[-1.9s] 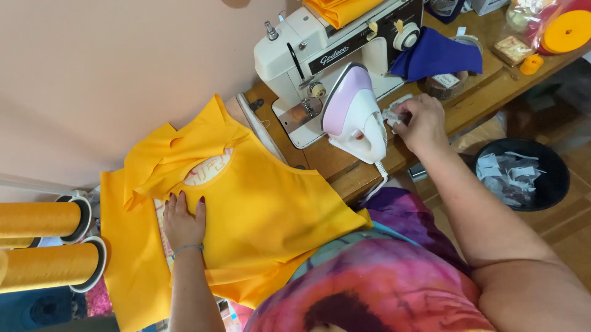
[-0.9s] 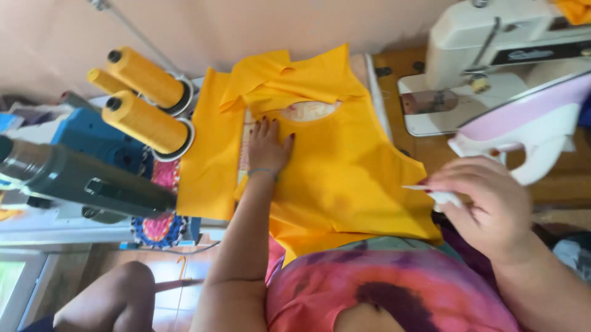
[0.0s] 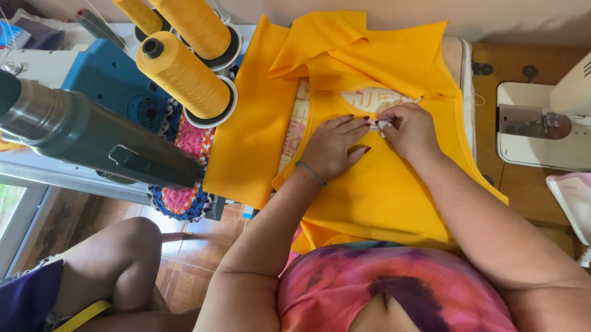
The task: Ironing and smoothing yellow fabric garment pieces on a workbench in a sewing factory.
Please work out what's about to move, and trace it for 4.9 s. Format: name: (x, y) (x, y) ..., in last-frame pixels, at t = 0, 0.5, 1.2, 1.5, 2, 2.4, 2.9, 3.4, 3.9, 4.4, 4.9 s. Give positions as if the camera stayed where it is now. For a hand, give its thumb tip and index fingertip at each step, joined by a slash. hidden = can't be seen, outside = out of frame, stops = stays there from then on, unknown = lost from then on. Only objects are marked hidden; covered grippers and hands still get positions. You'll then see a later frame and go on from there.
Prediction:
yellow sleeveless top panel: (383, 184) (383, 184) (383, 184) (383, 184) (383, 184) (383, 184) (383, 184) (383, 184) (387, 190) (389, 205) (392, 225)
left hand: (365, 149)/(369, 127) (369, 153)/(370, 130) (370, 155)/(372, 132) (371, 154)/(370, 128) (371, 155)/(369, 134) (373, 159)/(374, 132) (368, 155)/(372, 128) (301, 242)/(285, 211) (308, 266)/(314, 251) (261, 232)/(264, 227) (261, 227)/(253, 248)
right hand: (385, 128)/(380, 116) (392, 143)/(387, 128) (380, 165)/(384, 133) (380, 168)/(379, 135) (381, 164)/(380, 136) (382, 166)/(381, 137) (405, 169)/(395, 146) (485, 288)/(483, 268) (484, 283)/(476, 276) (525, 245)/(541, 262) (544, 227)/(531, 209)

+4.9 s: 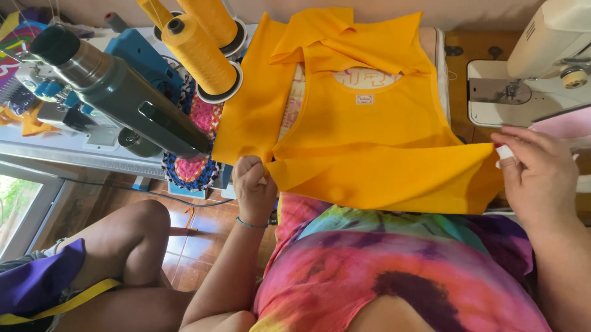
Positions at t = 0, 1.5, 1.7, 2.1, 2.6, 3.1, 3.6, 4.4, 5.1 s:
yellow sleeveless top panel: (377, 152) (380, 126) (382, 129) (367, 130) stops
white and lilac iron: (568, 126) (568, 126) (568, 126) (569, 143) (455, 113) (375, 101) (381, 107) (358, 84) (361, 88)
left hand: (266, 167)/(259, 182) (382, 124)/(376, 92) (385, 124)/(378, 93) (364, 204)/(349, 205) (324, 209)/(331, 203) (313, 188)/(300, 171) (298, 182)/(301, 167) (359, 117)/(370, 116) (378, 18)/(369, 39)
right hand: (506, 151)/(495, 137) (477, 177)/(480, 163) (578, 208)/(584, 208) (590, 167)/(588, 166) (492, 110)/(502, 92) (365, 79)/(385, 77) (369, 85)/(390, 87) (345, 75)/(365, 64) (362, 89)/(379, 81)

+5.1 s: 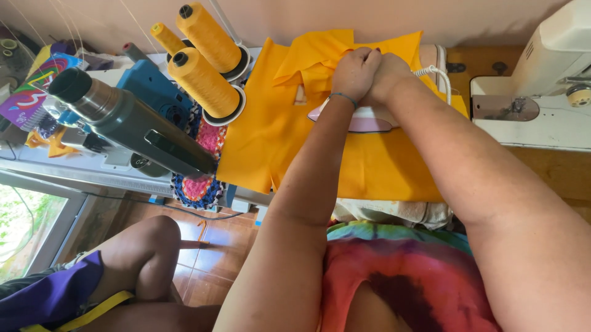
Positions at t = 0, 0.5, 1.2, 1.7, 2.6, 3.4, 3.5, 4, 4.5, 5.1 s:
white and lilac iron: (362, 116) (363, 118) (364, 118) (364, 119) (393, 174) (353, 122) (356, 130) (371, 120) (365, 120) (370, 117)
left hand: (376, 52)/(368, 71) (372, 56)/(366, 69) (371, 55)/(363, 67) (371, 59)/(362, 70) (313, 227)/(321, 226) (332, 202)/(326, 196) (331, 202)/(326, 196) (335, 204)/(328, 196) (334, 203)/(327, 193) (327, 201)/(321, 203)
right hand: (363, 118)/(380, 109) (412, 148)/(427, 141) (419, 159)/(433, 154) (369, 118)/(385, 113) (397, 176)/(418, 160) (347, 111)/(363, 105) (349, 123)/(367, 113) (369, 106)/(384, 99) (360, 111)/(375, 102) (356, 108)/(381, 101)

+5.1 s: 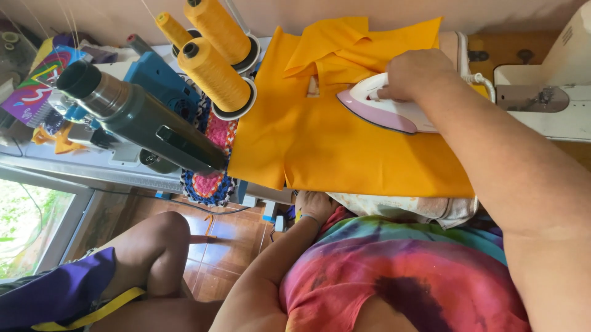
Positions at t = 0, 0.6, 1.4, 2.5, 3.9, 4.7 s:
white and lilac iron: (388, 106) (403, 111) (404, 110) (398, 114) (380, 119) (383, 107)
left hand: (339, 193)/(332, 195) (343, 193)/(336, 194) (340, 195)/(333, 199) outside (345, 206)/(339, 201) (342, 196)/(336, 193)
right hand: (374, 96)/(400, 89) (392, 93)/(417, 95) (393, 90)/(417, 90) (387, 101)/(415, 94) (374, 109)/(393, 99) (376, 100)/(392, 90)

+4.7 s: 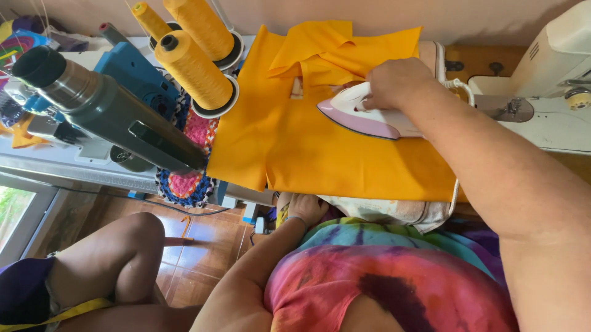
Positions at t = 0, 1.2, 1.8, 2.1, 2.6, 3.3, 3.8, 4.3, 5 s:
white and lilac iron: (369, 113) (359, 114) (350, 162) (387, 181) (399, 127) (396, 126) (392, 119) (357, 122) (335, 135)
right hand: (363, 106)/(378, 96) (354, 103)/(372, 100) (348, 156)/(356, 141) (388, 179)/(409, 167) (392, 112)/(418, 112) (389, 112)/(415, 111) (385, 103)/(412, 107) (351, 114)/(369, 105) (331, 131)/(353, 122)

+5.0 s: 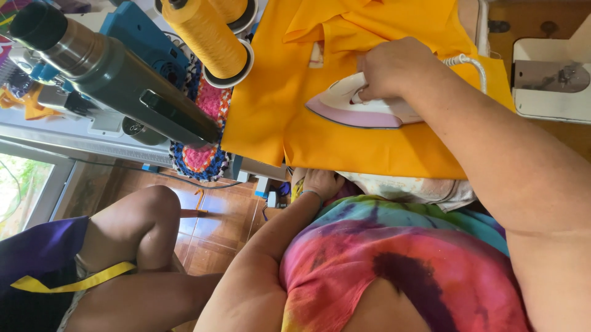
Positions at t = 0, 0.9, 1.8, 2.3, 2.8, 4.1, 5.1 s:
white and lilac iron: (362, 104) (422, 89) (410, 77) (410, 82) (416, 80) (418, 83) outside
right hand: (358, 100)/(383, 89) (418, 72)/(445, 71) (408, 59)/(430, 55) (411, 65)/(430, 62) (416, 62)/(436, 61) (418, 63)/(438, 62) outside

